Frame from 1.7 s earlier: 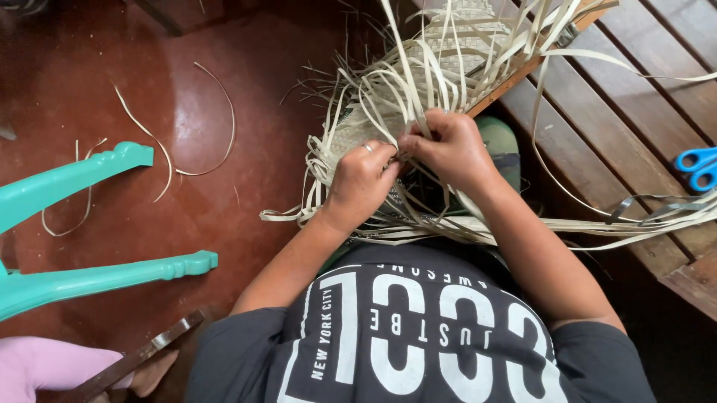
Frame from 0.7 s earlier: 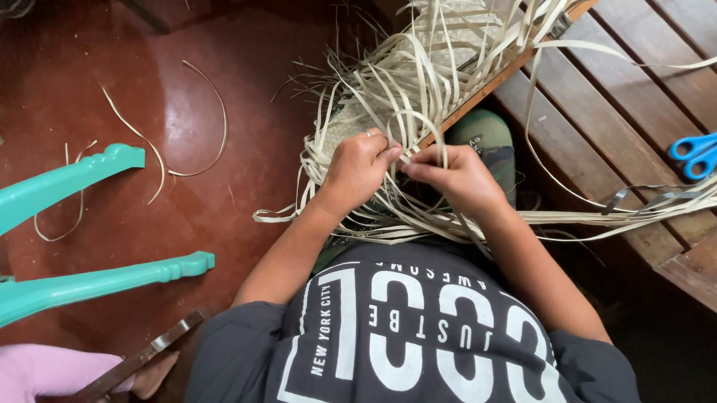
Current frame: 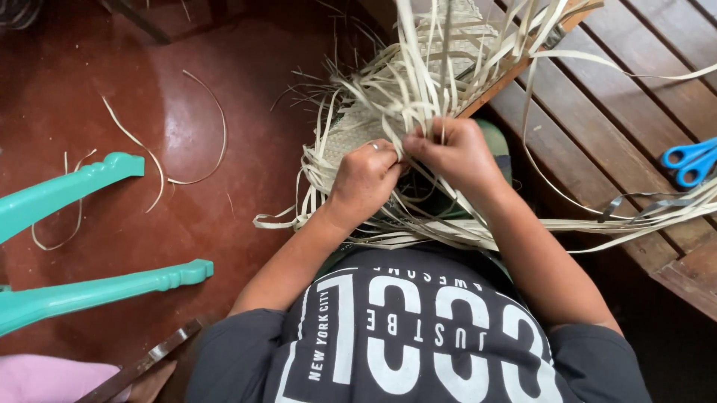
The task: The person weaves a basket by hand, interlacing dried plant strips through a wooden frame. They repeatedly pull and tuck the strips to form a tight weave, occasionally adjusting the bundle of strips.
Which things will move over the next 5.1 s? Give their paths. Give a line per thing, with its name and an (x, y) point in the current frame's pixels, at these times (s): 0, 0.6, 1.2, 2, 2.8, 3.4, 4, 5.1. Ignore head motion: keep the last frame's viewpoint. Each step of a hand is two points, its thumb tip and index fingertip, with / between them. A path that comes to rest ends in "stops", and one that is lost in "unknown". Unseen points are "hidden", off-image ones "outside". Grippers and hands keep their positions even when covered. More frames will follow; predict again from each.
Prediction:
woven straw piece with loose strips: (399, 98) (400, 104) (404, 95) (408, 92) (417, 87) (420, 82) (424, 86) (399, 108)
left hand: (404, 161)/(396, 168) (403, 161)/(399, 162) (411, 157)/(399, 157) (415, 153)/(408, 155) (419, 146)/(405, 148) (417, 145)/(415, 133) (425, 137)/(409, 149) (331, 20)/(321, 46)
right hand: (406, 145)/(411, 142) (439, 184)/(448, 169) (444, 134)/(445, 135) (430, 175)/(430, 168) (436, 126)/(440, 127) (420, 122)/(428, 126) (468, 160)/(478, 126) (532, 254)/(536, 260)

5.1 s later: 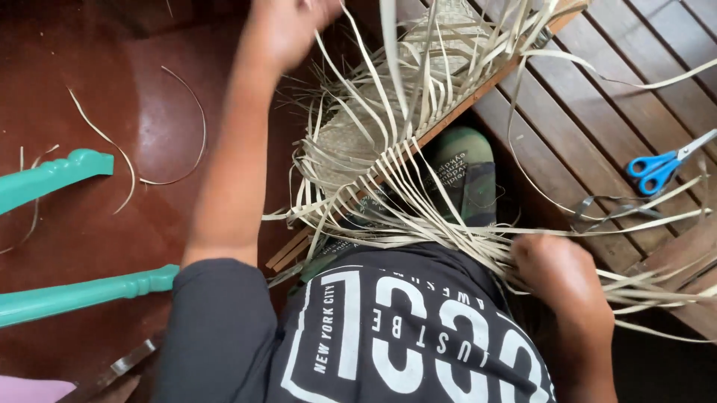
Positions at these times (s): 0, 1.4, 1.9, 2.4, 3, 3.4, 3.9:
woven straw piece with loose strips: (392, 106) (350, 131) (364, 125) (368, 126) (372, 96) (389, 94) (383, 89)
left hand: (329, 17)/(317, 41) (175, 181)/(182, 180) (276, 244)/(274, 229) (297, 240)/(299, 241) (417, 139)/(382, 147) (403, 132)/(399, 123) (408, 112)/(411, 112)
right hand: (515, 252)/(518, 258) (390, 151)/(391, 100) (423, 157)/(421, 147) (509, 242)/(516, 246) (437, 166)/(439, 148) (441, 128)/(441, 123) (439, 119)/(440, 122)

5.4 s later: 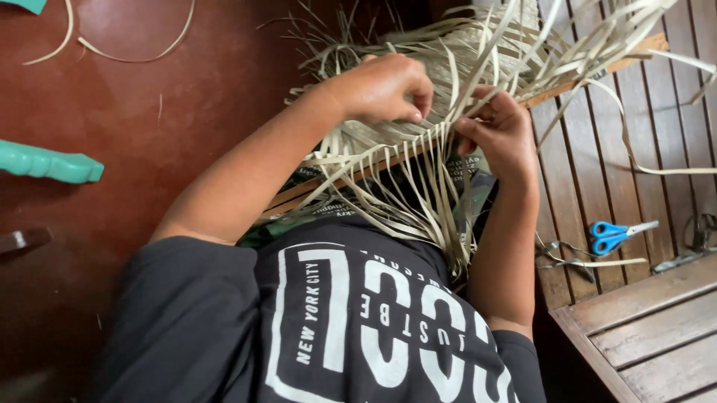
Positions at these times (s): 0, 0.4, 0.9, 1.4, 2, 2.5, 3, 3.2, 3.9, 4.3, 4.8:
woven straw piece with loose strips: (431, 90) (406, 89) (373, 91) (356, 79) (374, 81) (360, 79) (393, 69) (387, 89) (391, 91) (392, 86) (382, 69)
left hand: (419, 124)/(419, 123) (366, 130)/(348, 112) (242, 71)/(240, 85) (175, 10)/(210, 23) (351, 135)/(346, 137) outside (370, 105)/(356, 101) (334, 160)/(343, 163) (313, 151)/(311, 136) (343, 116)/(350, 129) (308, 142)/(300, 143)
right hand: (455, 122)/(461, 99) (476, 119)/(487, 94) (392, 129)/(382, 110) (356, 139)/(335, 50) (359, 94)/(371, 27) (383, 88)/(389, 39) (402, 122)/(393, 103) (386, 133)/(377, 124) (374, 180)/(370, 174) (369, 132)/(364, 133) (336, 124)/(336, 130)

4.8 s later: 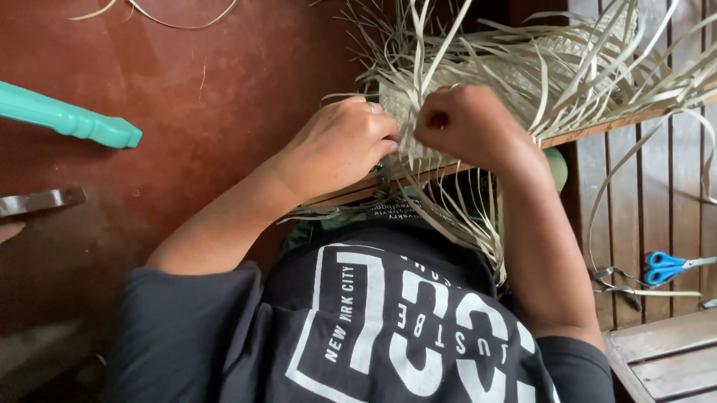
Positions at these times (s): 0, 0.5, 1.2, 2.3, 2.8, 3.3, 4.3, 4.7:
woven straw piece with loose strips: (487, 81) (494, 72) (496, 92) (494, 98) (497, 87) (532, 87) (533, 76) (562, 81)
long wooden slat frame: (532, 144) (532, 144) (532, 144) (544, 145) (541, 130) (567, 133) (573, 131) (585, 130)
left hand: (392, 147)/(384, 146) (430, 134)/(433, 130) (633, 52)/(590, 48) (417, 182)/(394, 180) (440, 175)/(410, 175) (464, 143)/(420, 148) (471, 165)/(459, 163) (481, 167)/(487, 162)
right hand: (422, 131)/(421, 137) (439, 112)/(450, 110) (448, 115)/(433, 110) (581, 142)/(622, 124) (571, 108)/(639, 98) (615, 143)/(609, 142) (483, 186)/(470, 174) (488, 164)/(495, 155)

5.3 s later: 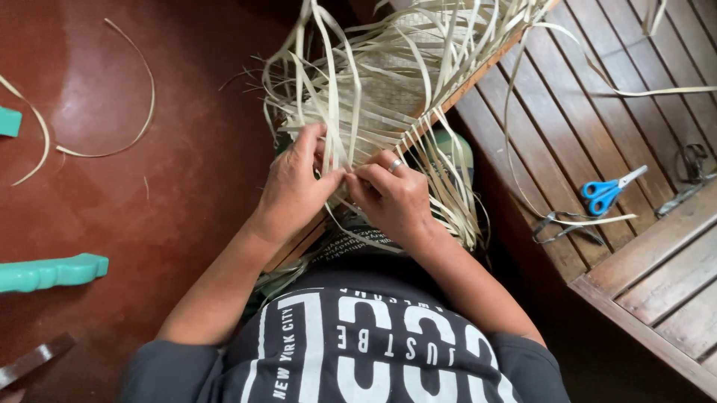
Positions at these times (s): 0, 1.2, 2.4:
woven straw piece with loose strips: (381, 84) (357, 102) (368, 115)
left hand: (340, 174)/(326, 132) (328, 179)/(312, 172) (330, 207)/(318, 222)
right hand: (350, 172)/(353, 178) (352, 176)/(342, 178) (381, 205)/(384, 194)

